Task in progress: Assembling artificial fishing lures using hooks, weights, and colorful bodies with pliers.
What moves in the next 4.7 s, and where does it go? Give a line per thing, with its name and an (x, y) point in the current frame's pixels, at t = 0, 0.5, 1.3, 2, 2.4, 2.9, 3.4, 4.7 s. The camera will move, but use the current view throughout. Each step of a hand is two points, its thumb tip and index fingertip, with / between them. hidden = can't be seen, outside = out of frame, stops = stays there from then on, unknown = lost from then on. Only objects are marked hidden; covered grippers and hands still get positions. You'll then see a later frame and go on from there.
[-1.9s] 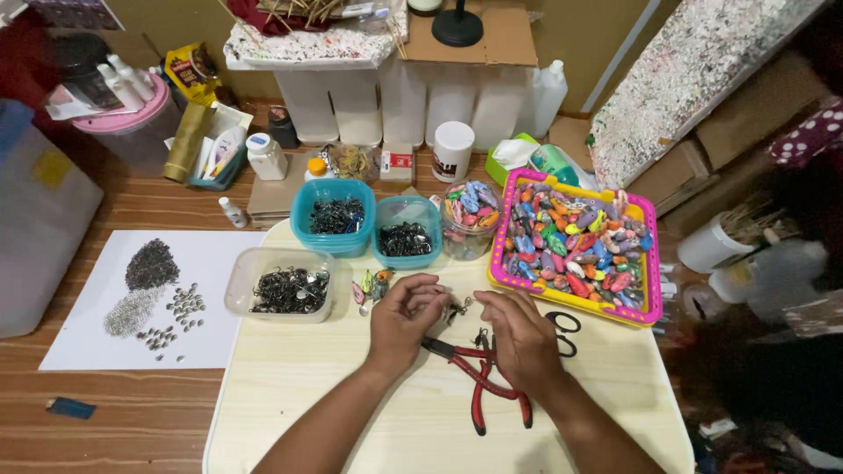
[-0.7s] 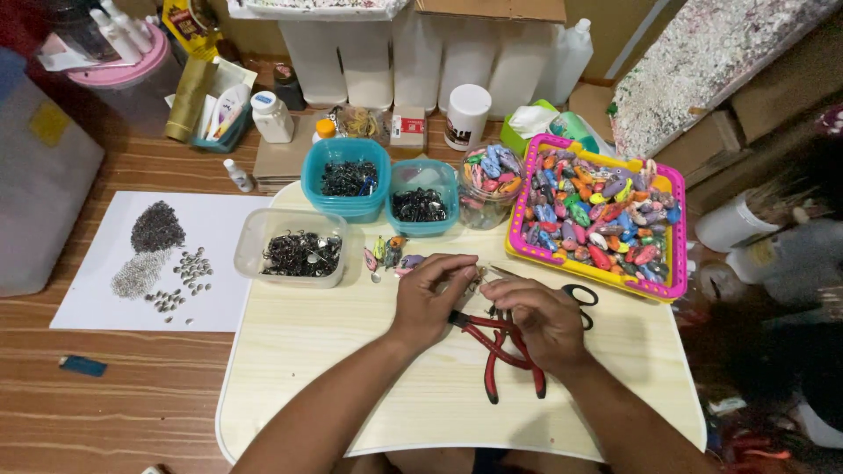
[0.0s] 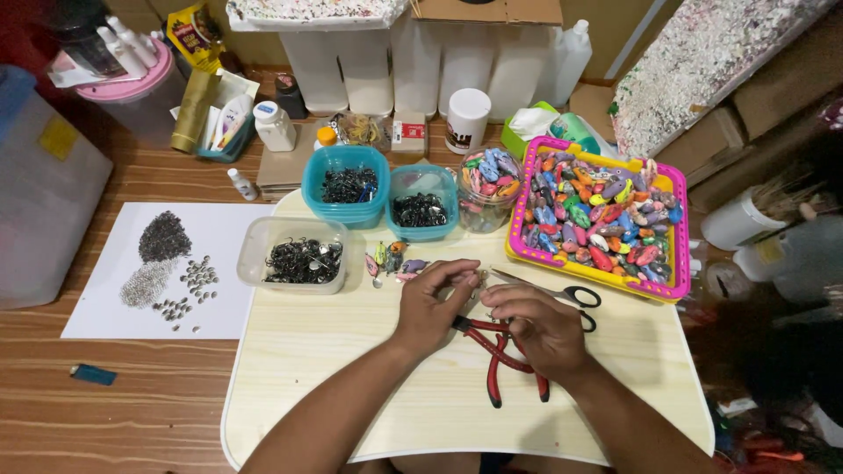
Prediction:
right hand: (510, 325)/(491, 314) (502, 337)/(496, 325) (498, 341)/(491, 326) (497, 341)/(482, 324) (497, 341)/(481, 324) (492, 339)/(481, 324) (487, 336)/(480, 323) (489, 278)/(486, 272)

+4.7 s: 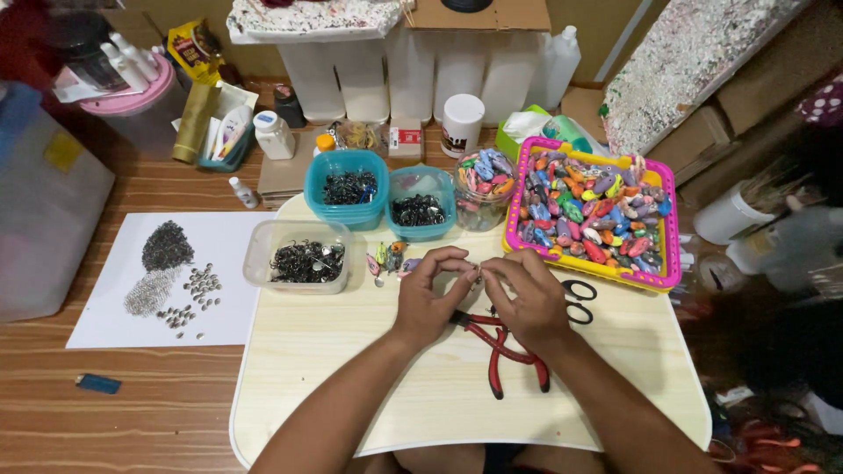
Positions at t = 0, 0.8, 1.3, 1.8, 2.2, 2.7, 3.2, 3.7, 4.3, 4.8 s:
blue lure body: hidden hidden hidden hidden hidden hidden (548, 226) (559, 222) (557, 231) (576, 220)
left hand: (474, 275)/(467, 255) (462, 268)/(466, 269) (471, 274)/(475, 281) (477, 273)/(480, 270) (465, 261)/(470, 261) (475, 269)/(479, 268) stops
right hand: (485, 270)/(481, 264) (484, 274)/(484, 270) (484, 279)/(481, 273) (492, 272)/(487, 265) (548, 234)/(547, 226) (542, 235)/(546, 227) (547, 232)/(562, 218) (561, 225)/(562, 217) (570, 232)/(564, 216) (571, 235)/(585, 202)

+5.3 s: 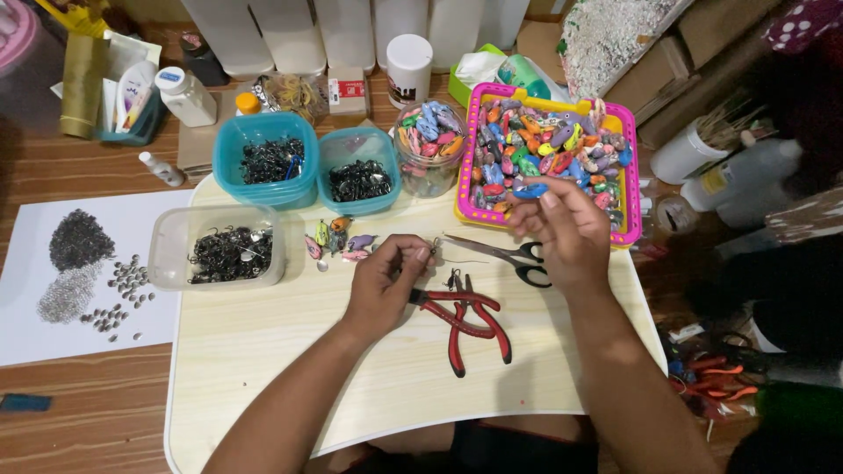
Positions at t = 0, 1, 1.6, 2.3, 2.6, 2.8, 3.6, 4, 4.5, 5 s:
metal hook assembly with thin wire: (435, 246) (432, 246) (431, 255) (412, 261) hidden hidden hidden hidden hidden (427, 251)
lavender lure body: hidden (478, 200) (468, 241) (444, 247) (428, 255) (427, 257) (426, 259) (425, 259) (420, 258) hidden
left hand: (427, 254)/(432, 249) (426, 254)/(430, 251) (422, 257)/(424, 253) (421, 264)/(423, 247) (428, 266)/(425, 241) (419, 261)/(426, 241) (422, 264)/(426, 242) (420, 264)/(426, 239) (423, 264)/(420, 242) (397, 253)/(397, 244)
right hand: (551, 193)/(531, 176) (472, 204)/(474, 186) (469, 249)/(468, 230) (454, 250)/(457, 222) (441, 274)/(437, 241) (442, 271)/(439, 240) (438, 275)/(435, 241) (439, 276)/(438, 241) (441, 275)/(440, 247) (468, 259)/(462, 251)

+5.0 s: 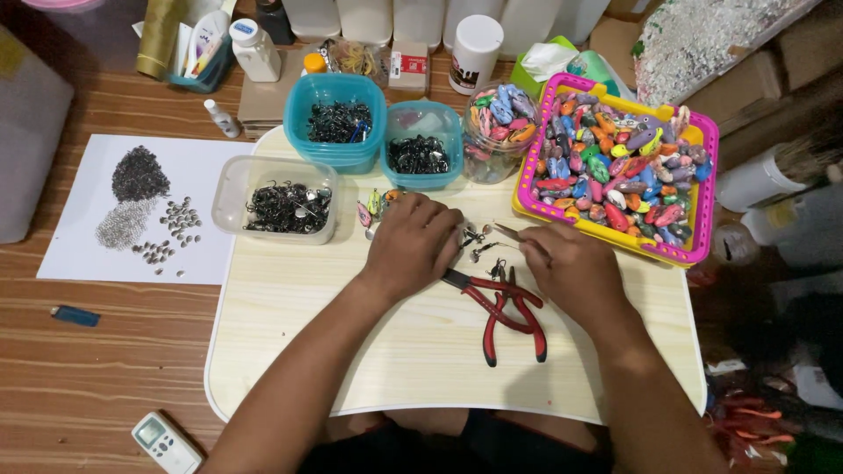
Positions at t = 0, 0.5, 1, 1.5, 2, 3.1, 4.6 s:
small red-handled pliers: (508, 312) (508, 312) (508, 312) (508, 312) (508, 312) (544, 258) (632, 137)
metal hook assembly with thin wire: (486, 230) (486, 231) (482, 226) (441, 193) (453, 201) (457, 212) (463, 214)
left hand: (459, 227)/(461, 218) (491, 249)/(489, 239) (470, 234)/(482, 212) (435, 201)/(448, 174) (448, 208)/(450, 183) (453, 217)/(455, 194) (461, 222)/(459, 200)
right hand: (527, 245)/(522, 236) (518, 254)/(515, 245) (476, 307)/(494, 275) (532, 289)/(534, 281) (542, 300)/(539, 289) (566, 281)/(571, 260) (650, 160)/(662, 148)

